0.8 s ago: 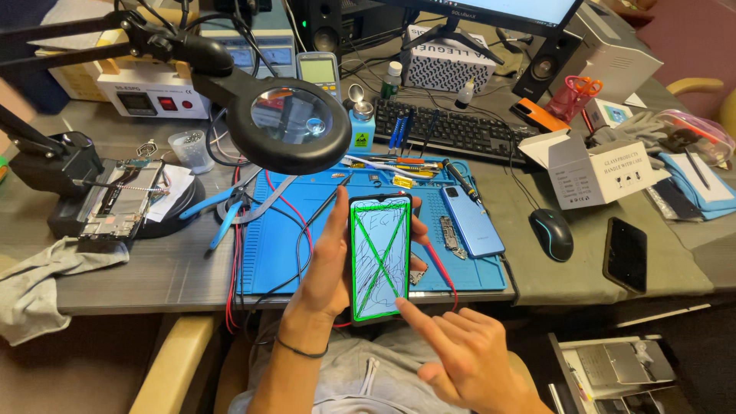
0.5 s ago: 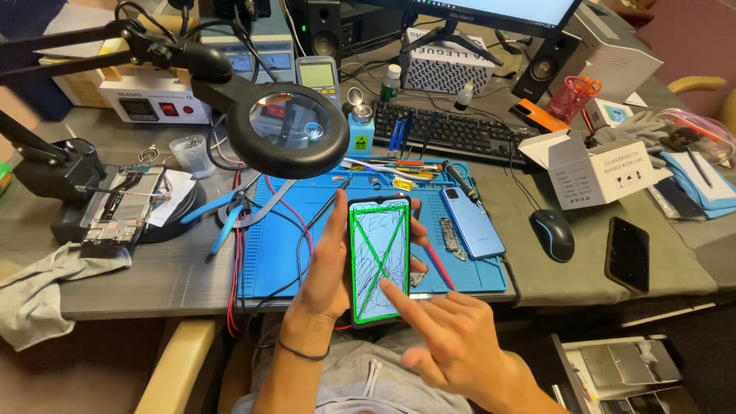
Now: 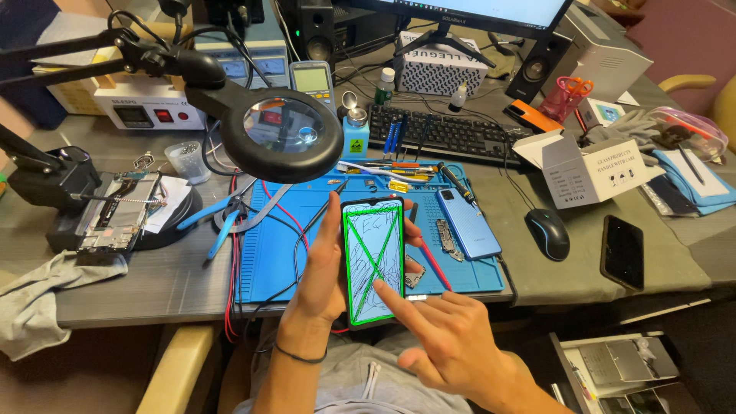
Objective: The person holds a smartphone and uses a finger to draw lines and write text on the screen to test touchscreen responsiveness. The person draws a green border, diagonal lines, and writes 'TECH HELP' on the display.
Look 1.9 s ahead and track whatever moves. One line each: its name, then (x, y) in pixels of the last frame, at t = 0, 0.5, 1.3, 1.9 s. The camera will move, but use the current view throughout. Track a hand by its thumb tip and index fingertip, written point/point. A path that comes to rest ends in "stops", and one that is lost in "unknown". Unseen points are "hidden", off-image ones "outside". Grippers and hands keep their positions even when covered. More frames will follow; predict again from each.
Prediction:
right hand: (401, 366)/(380, 292) (410, 374)/(389, 298) (407, 397)/(385, 313) (416, 365)/(397, 287)

